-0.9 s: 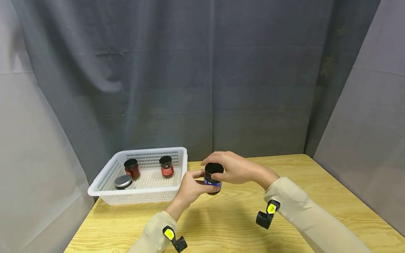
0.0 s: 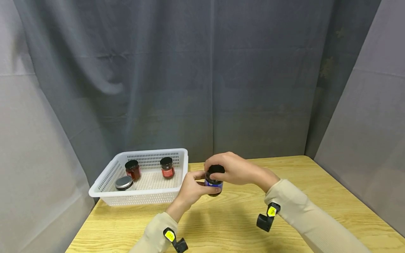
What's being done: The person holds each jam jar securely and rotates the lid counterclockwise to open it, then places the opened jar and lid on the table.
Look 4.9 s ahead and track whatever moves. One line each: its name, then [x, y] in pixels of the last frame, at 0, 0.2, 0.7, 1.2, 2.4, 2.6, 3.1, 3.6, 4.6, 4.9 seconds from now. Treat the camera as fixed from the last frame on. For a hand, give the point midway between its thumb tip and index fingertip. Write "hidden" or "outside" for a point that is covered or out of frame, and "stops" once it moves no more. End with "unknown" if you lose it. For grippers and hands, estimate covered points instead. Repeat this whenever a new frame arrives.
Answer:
dark jam jar with blue label: [215, 183] [213, 183] [214, 184] [214, 183] [215, 183] [214, 183] [215, 181] [216, 182] [216, 178] [213, 175]
black jar lid with white inside: [216, 170] [214, 169] [215, 170] [216, 170] [217, 170] [216, 171] [215, 167] [217, 168] [220, 164] [219, 159]
right hand: [212, 173] [212, 171] [214, 172] [214, 173] [217, 173] [217, 174] [213, 168] [216, 170] [221, 166] [222, 161]

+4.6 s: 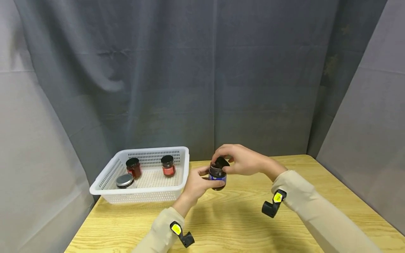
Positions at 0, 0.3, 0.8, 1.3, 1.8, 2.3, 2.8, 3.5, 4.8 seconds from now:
dark jam jar with blue label: [217, 177] [215, 174] [214, 173] [214, 173] [214, 172] [212, 171] [213, 170] [216, 171] [213, 168]
black jar lid with white inside: [221, 162] [221, 157] [223, 157] [224, 156] [225, 156] [226, 157] [231, 158] [235, 160] [240, 167]
right hand: [223, 165] [223, 160] [227, 158] [227, 157] [229, 156] [233, 159] [239, 162] [243, 167] [246, 172]

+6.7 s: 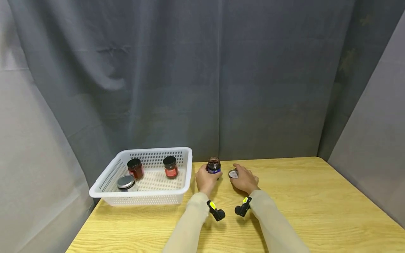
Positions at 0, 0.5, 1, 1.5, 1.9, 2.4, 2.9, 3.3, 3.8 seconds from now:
left hand: [221, 168] [221, 168] [219, 167] [221, 166] [222, 165] [220, 159] [207, 153] [198, 153] [183, 154]
right hand: [237, 170] [237, 170] [237, 170] [237, 169] [239, 169] [239, 168] [239, 164] [232, 160] [219, 156]

